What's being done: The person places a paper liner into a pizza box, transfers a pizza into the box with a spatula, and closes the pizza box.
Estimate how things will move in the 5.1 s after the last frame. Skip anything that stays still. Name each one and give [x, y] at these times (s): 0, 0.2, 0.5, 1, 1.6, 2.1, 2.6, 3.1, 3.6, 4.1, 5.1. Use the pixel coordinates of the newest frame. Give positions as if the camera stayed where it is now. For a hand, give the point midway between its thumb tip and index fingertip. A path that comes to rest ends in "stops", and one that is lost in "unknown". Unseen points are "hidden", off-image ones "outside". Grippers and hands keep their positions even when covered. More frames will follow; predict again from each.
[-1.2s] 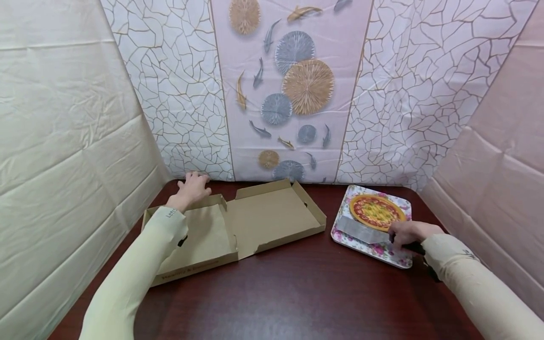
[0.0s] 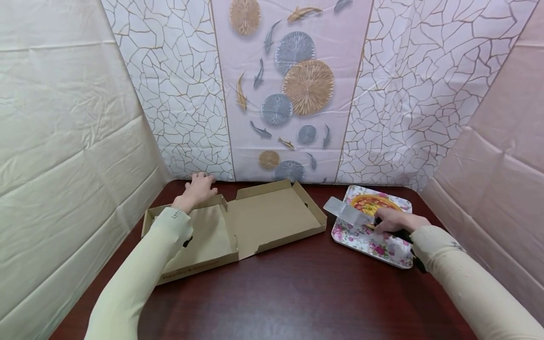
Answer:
metal spatula with black handle: [354, 215] [352, 214] [347, 209] [342, 206] [337, 201] [335, 198] [331, 194] [327, 191] [324, 188] [322, 187] [316, 185]
left hand: [222, 184] [224, 184] [226, 184] [229, 183] [232, 184] [236, 183] [239, 184] [245, 183] [250, 183] [255, 185] [269, 185]
right hand: [382, 231] [378, 228] [373, 224] [363, 218] [359, 214] [358, 211] [354, 207] [350, 204] [349, 202] [345, 201] [339, 200]

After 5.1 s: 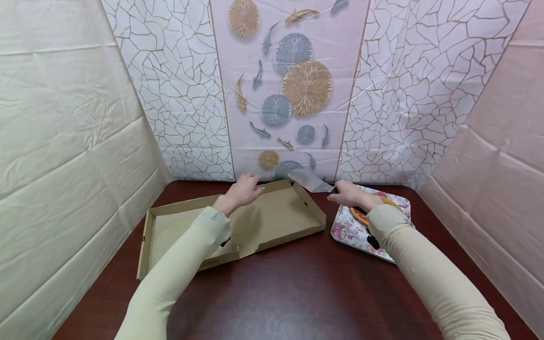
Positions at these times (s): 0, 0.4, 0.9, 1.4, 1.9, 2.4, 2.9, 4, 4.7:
metal spatula with black handle: [315, 184] [313, 183] [311, 182] [309, 182] [306, 182] [306, 181] [304, 182] [301, 180] [299, 180]
left hand: [268, 184] [275, 185] [279, 186] [283, 188] [290, 190] [293, 194] [302, 195] [311, 190] [311, 187]
right hand: [337, 198] [335, 198] [333, 197] [329, 195] [326, 196] [326, 197] [324, 199] [320, 198] [317, 195]

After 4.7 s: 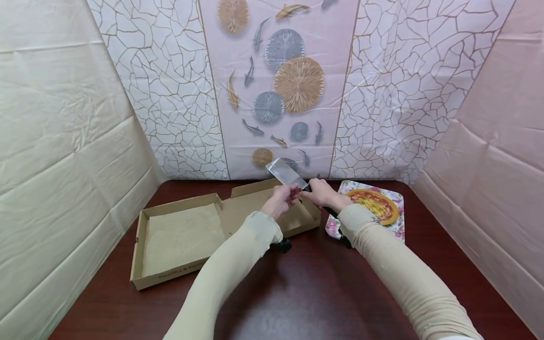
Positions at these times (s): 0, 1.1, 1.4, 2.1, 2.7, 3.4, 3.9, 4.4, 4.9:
metal spatula with black handle: [292, 178] [291, 177] [293, 177] [306, 176] [320, 175] [332, 176] [336, 176] [338, 177] [341, 176]
left hand: [305, 185] [297, 184] [287, 182] [275, 184] [272, 183] [294, 193] [316, 205] [330, 220] [339, 228]
right hand: [310, 193] [307, 193] [310, 195] [322, 194] [337, 193] [347, 193] [353, 193] [355, 193] [359, 194]

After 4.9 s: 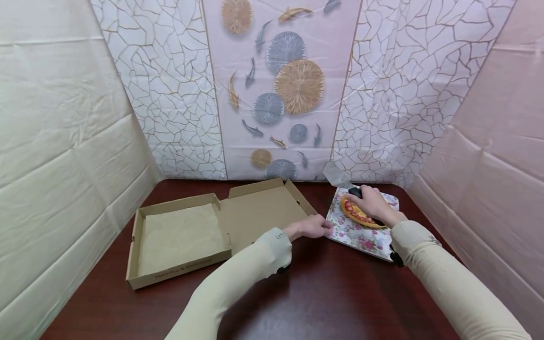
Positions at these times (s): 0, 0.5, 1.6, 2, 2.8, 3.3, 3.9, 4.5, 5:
metal spatula with black handle: [340, 178] [345, 179] [361, 183] [362, 185] [363, 190] [361, 196] [361, 200] [360, 207] [355, 211]
right hand: [357, 197] [363, 199] [375, 199] [378, 200] [381, 206] [382, 210] [383, 214] [382, 217] [377, 215]

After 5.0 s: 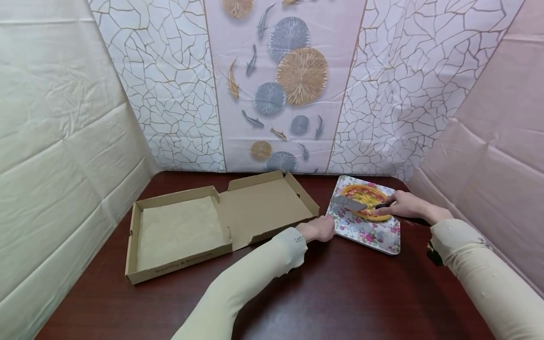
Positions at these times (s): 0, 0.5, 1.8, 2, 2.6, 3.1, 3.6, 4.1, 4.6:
metal spatula with black handle: [357, 206] [357, 210] [370, 219] [373, 219] [380, 221] [390, 223] stops
right hand: [379, 209] [385, 216] [403, 219] [405, 221] [415, 221] [426, 223] [427, 223] [423, 225] [418, 227]

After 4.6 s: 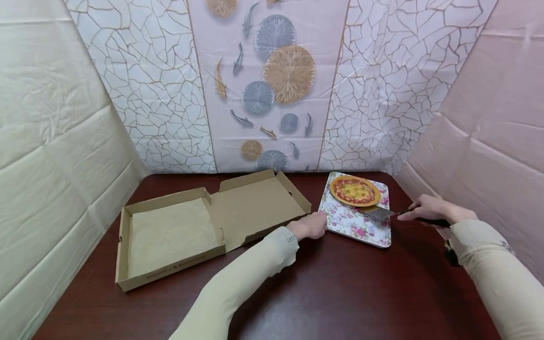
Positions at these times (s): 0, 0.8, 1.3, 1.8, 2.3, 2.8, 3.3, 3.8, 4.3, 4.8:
metal spatula with black handle: [381, 214] [379, 213] [377, 212] [376, 211] [374, 210] [372, 207] stops
right hand: [406, 220] [402, 220] [398, 219] [398, 218] [394, 217] [391, 216] stops

